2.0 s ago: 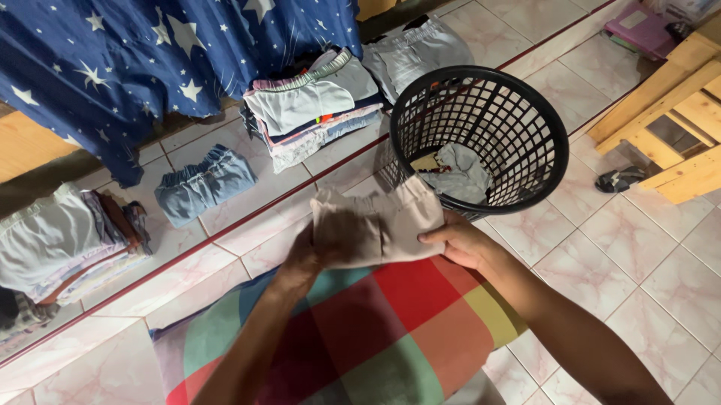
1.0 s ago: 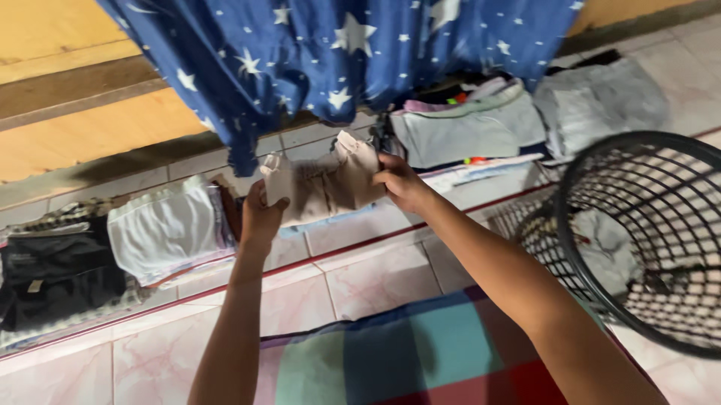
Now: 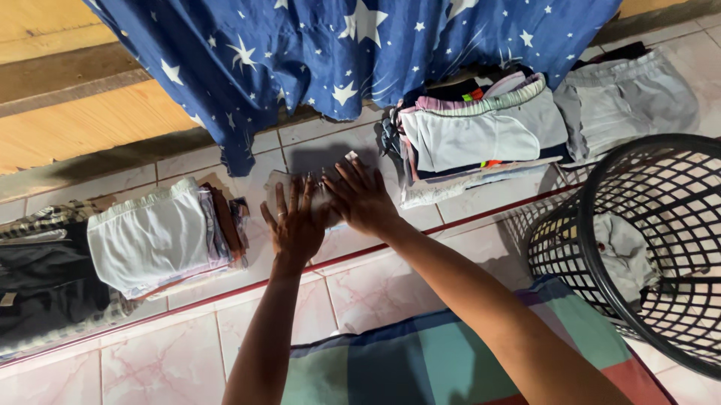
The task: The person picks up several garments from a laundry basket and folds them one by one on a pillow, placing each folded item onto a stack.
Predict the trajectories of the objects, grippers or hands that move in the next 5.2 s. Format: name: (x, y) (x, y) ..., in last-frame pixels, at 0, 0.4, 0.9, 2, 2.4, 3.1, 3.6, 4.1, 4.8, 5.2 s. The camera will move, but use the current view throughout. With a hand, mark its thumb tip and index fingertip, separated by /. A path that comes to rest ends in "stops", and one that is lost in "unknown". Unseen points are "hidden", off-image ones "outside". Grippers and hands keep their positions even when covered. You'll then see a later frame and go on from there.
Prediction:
white shorts with patterned waistband: (623, 254) (623, 254) (623, 254) (623, 254) (598, 275) (611, 277) (609, 278) outside outside (601, 339)
left hand: (327, 209)/(310, 181) (346, 193)/(327, 162) (501, 193)/(505, 157) (641, 227)/(640, 209) (644, 223)/(644, 210) (644, 221)/(642, 209) (636, 224)/(635, 212) (639, 222)/(641, 221) (593, 222)/(567, 214) (417, 211)/(397, 197)
right hand: (333, 204)/(326, 178) (360, 197)/(361, 164) (506, 198)/(524, 166) (585, 268)/(585, 253) (568, 279)/(561, 251) (568, 270)/(567, 248) (586, 236)/(595, 234) (651, 221)/(642, 209) outside (649, 161)/(638, 162)

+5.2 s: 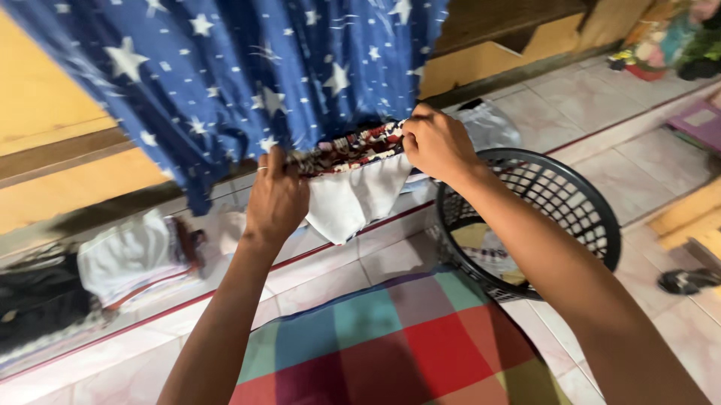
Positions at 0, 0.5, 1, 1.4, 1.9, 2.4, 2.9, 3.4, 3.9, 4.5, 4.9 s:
white shorts with patterned waistband: (354, 188) (267, 236) (241, 274) (261, 281) (297, 293) (338, 387) outside outside outside (341, 382) (347, 371)
left hand: (303, 180)/(291, 175) (212, 222)/(197, 212) (163, 263)/(158, 252) (183, 268)/(175, 245) (259, 328)/(250, 314) outside outside outside outside (285, 392)/(269, 383) (308, 395)/(303, 398)
right hand: (410, 136)/(410, 138) (318, 177)/(319, 168) (299, 217)/(305, 194) (312, 213)/(303, 193) (354, 278)/(363, 266) (426, 394)/(423, 397) outside/(397, 399) outside/(371, 400) outside/(390, 377) (388, 343)/(392, 327) (386, 352)/(393, 351)

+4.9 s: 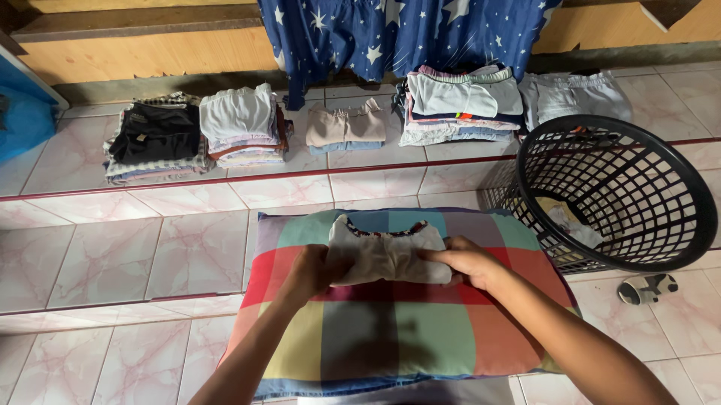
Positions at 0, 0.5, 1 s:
white shorts with patterned waistband: (388, 253) (378, 221) (357, 139)
left hand: (349, 261)/(343, 264) (337, 237)/(337, 214) (321, 155)/(320, 132)
right hand: (423, 254)/(428, 259) (421, 235)/(411, 216) (397, 150)/(389, 132)

